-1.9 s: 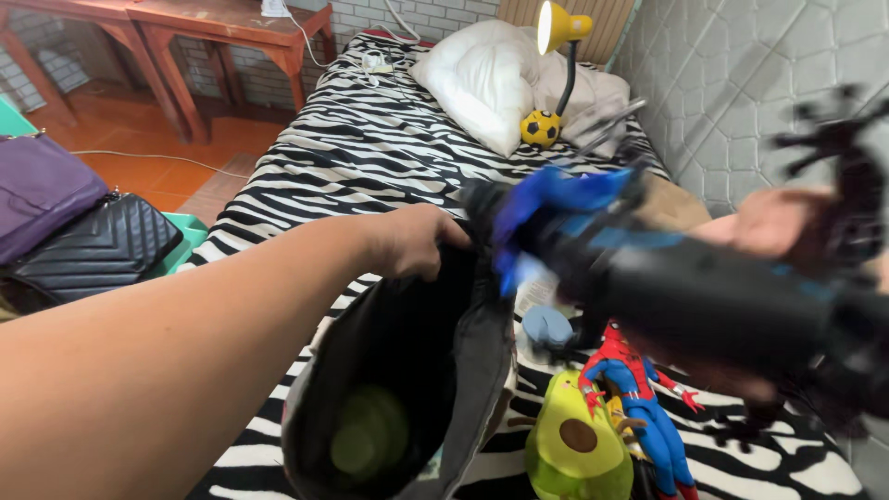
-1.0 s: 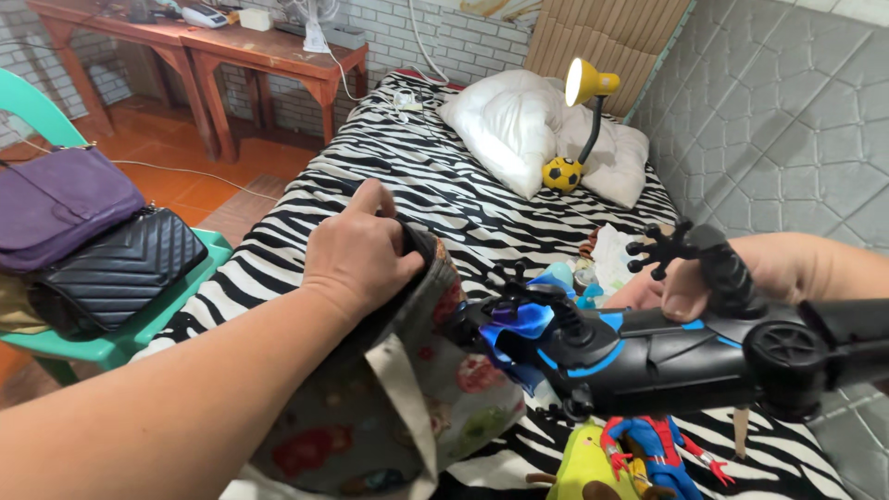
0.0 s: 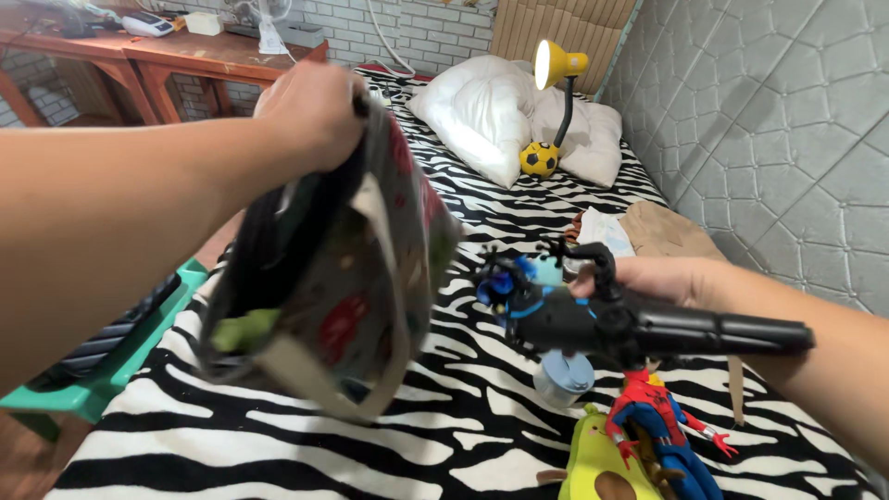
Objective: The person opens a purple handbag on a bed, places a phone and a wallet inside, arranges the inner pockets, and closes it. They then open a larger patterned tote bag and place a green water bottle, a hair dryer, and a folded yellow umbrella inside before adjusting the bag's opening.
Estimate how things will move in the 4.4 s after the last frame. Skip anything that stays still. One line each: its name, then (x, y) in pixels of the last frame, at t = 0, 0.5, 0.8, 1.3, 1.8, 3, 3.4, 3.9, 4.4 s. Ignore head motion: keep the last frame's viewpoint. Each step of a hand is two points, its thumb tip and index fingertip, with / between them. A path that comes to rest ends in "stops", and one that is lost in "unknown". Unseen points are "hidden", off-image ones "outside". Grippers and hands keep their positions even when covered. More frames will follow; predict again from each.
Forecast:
grey elephant-print tote bag: (340, 264) (331, 275) (332, 286) (321, 292) (326, 290) (330, 282) (329, 276) (337, 273) (328, 272)
black and blue robot lizard toy: (611, 322) (591, 361) (514, 444) (444, 416) (420, 409) (416, 415) (411, 358) (454, 371) (411, 349)
left hand: (344, 118)/(360, 105) (292, 271)/(279, 249) (287, 294)/(296, 269) (286, 337)/(280, 334) (305, 303)/(331, 296) (299, 306)/(301, 294) (302, 292)/(305, 280) (311, 294)/(322, 266) (326, 279)/(316, 269)
right hand: (580, 290)/(570, 321) (566, 328)/(551, 340) (487, 414)/(479, 397) (406, 400)/(413, 404) (387, 403)/(401, 399) (392, 415)/(398, 389) (371, 342)/(376, 345) (424, 365)/(415, 368) (367, 319)/(362, 336)

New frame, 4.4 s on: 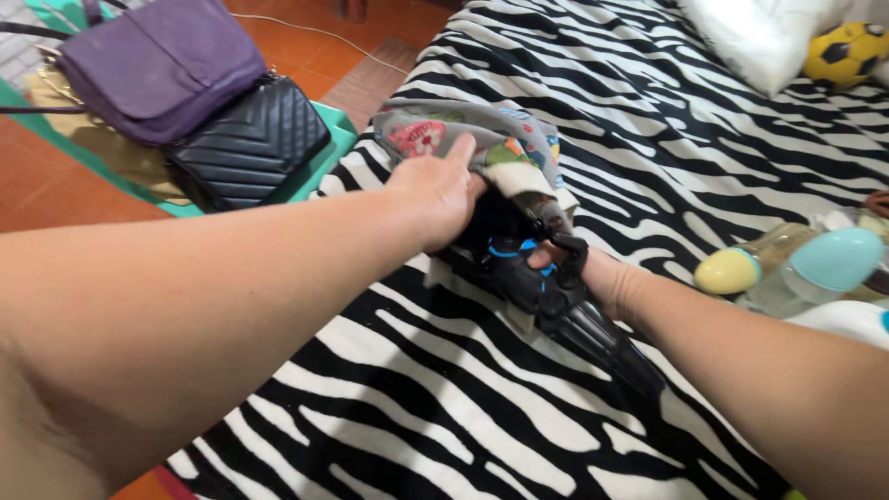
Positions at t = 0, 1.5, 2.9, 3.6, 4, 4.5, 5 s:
grey elephant-print tote bag: (479, 174) (463, 190) (470, 183) (475, 189) (476, 198) stops
black and blue robot lizard toy: (563, 306) (583, 270) (585, 323) (637, 373) (595, 366) (607, 366) (626, 387)
left hand: (475, 182)/(465, 166) (417, 213)/(418, 211) (414, 195)/(434, 174) (423, 216)/(447, 200) (474, 299)/(479, 274) (487, 289)/(482, 274) (448, 223)/(434, 203)
right hand: (516, 251)/(504, 267) (561, 244)/(550, 256) (555, 301)/(545, 302) (595, 325)/(602, 335) (572, 327)/(608, 305) (575, 306)/(570, 324) (607, 340)/(599, 346)

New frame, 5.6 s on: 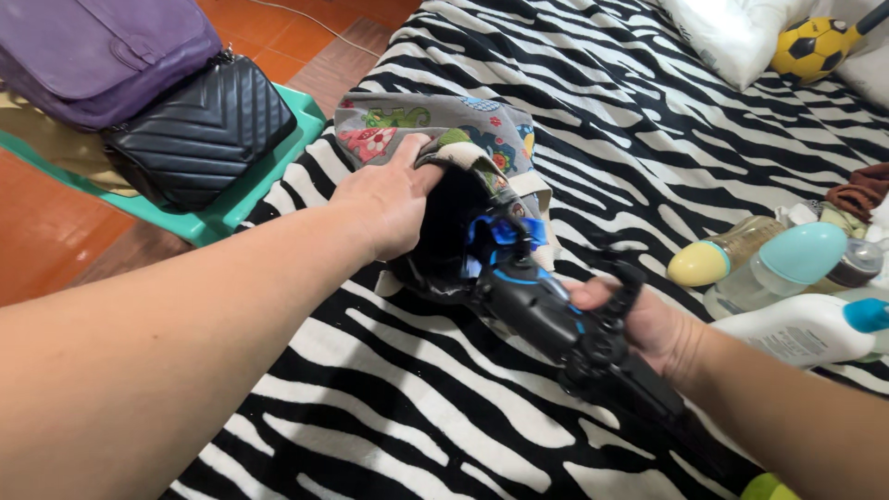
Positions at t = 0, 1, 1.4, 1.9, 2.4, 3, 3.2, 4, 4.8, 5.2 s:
grey elephant-print tote bag: (451, 181) (455, 195) (447, 191) (454, 176) (460, 179) (450, 177) (447, 168) (443, 202) (433, 201) (450, 197)
black and blue robot lizard toy: (569, 326) (641, 400) (648, 367) (495, 273) (495, 274) (504, 241) hidden hidden hidden hidden
left hand: (398, 215)/(442, 172) (424, 223)/(454, 157) (397, 208)/(447, 155) (416, 203)/(460, 154) (451, 195)/(488, 163) (416, 217)/(460, 181) (454, 211)/(477, 188) (389, 289)/(423, 262) (365, 229)/(394, 198) (392, 210)/(430, 167)
right hand: (583, 291)/(523, 312) (708, 431)/(693, 463) (693, 429)/(690, 471) (507, 318)/(510, 356) (478, 286)/(490, 311) (509, 235)/(518, 259) (479, 218)/(479, 244) (424, 256)/(439, 231) outside outside

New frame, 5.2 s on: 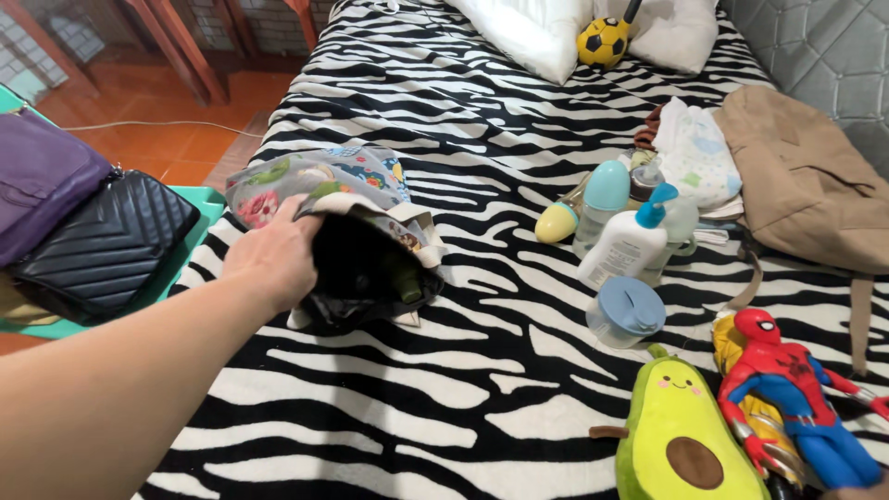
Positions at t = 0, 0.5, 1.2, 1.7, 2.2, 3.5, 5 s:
grey elephant-print tote bag: (347, 229) (352, 218) (368, 221) (353, 204) (343, 233) (341, 229) (333, 233)
Spider-Man action figure: (789, 396) (777, 375) (598, 317) (439, 280) (361, 342) (400, 284) hidden
left hand: (298, 253)/(323, 210) (323, 208)/(348, 172) (327, 212)/(350, 162) (329, 248)/(357, 198) (323, 272)/(329, 272) (345, 263)/(356, 258) (327, 296)/(363, 283)
right hand: (792, 454)/(830, 443) (793, 444)/(846, 435) (604, 368)/(591, 387) (463, 336)/(493, 313) (389, 406)/(433, 357) (404, 328)/(458, 296) (349, 268)/(342, 257)

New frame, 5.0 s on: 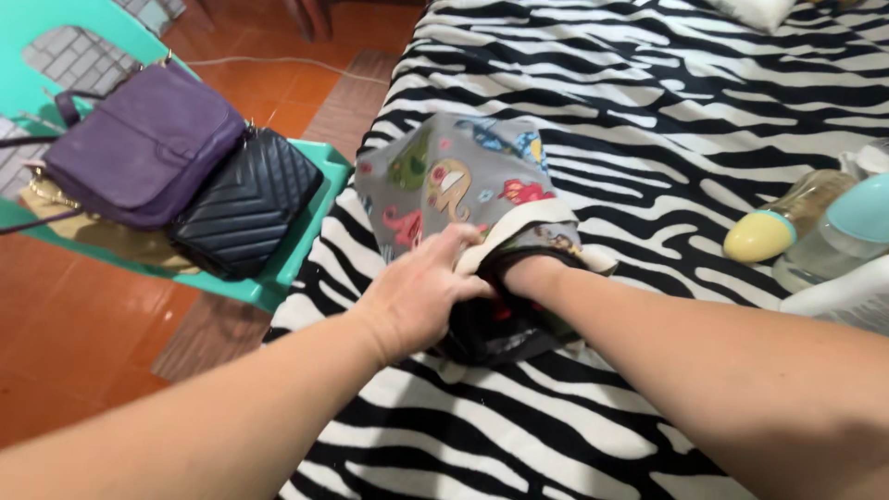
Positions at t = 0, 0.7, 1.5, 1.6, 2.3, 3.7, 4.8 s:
grey elephant-print tote bag: (465, 222) (472, 207) (465, 224) (464, 223) (460, 220) (459, 216) (466, 197)
avocado plush toy: outside outside outside outside outside (704, 463) (537, 296)
left hand: (454, 294)/(495, 285) (470, 230)/(491, 227) (429, 228)/(473, 197) (421, 233)/(473, 196) (409, 232)/(450, 196) (420, 254)/(460, 220) (492, 265)/(513, 253)
right hand: (465, 252)/(455, 236) (472, 304)/(486, 252) (867, 467)/outside outside (863, 482)/(864, 487) (705, 442)/(686, 390) (551, 238)/(527, 231)

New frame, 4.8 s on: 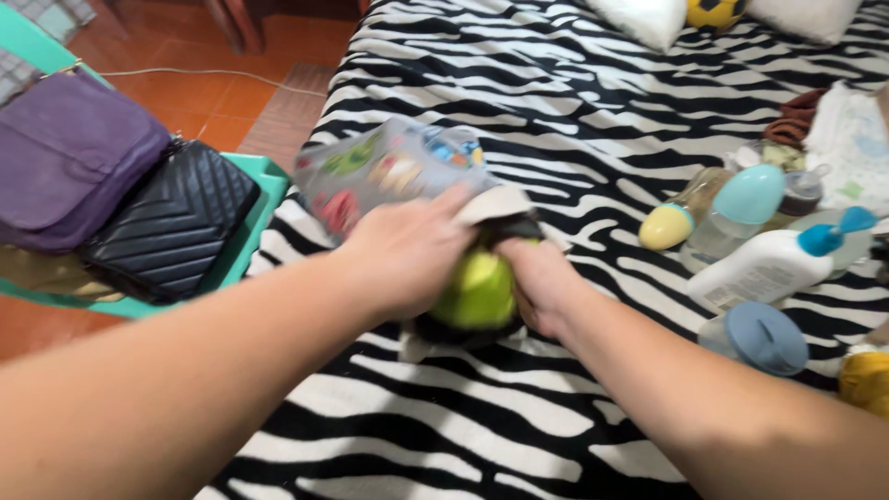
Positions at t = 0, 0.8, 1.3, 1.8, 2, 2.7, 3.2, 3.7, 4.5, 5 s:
grey elephant-print tote bag: (410, 201) (411, 236) (404, 236) (406, 241) (407, 239) (415, 217) (414, 213) (428, 201) (418, 203) (415, 231)
avocado plush toy: (479, 289) outside (873, 291) stops
folded yellow umbrella: (867, 382) (867, 382) (867, 382) outside outside (470, 349) (453, 329) (474, 293) (470, 293) (389, 376)
left hand: (438, 265)/(458, 253) (388, 286)/(436, 255) (389, 287)/(409, 274) (393, 325)/(401, 303) (391, 325)/(391, 295) (367, 251)/(363, 233) (371, 212)/(370, 207) (420, 229)/(427, 224) (420, 246)/(442, 228) (365, 335)/(382, 299)
right hand: (492, 237)/(470, 232) outside (867, 347)/(878, 327) (810, 430)/(811, 399) (726, 459)/(716, 417) (515, 427)/(508, 389) (487, 406)/(485, 379) (480, 311)/(477, 320) (433, 243)/(424, 263) (396, 322)/(386, 326)

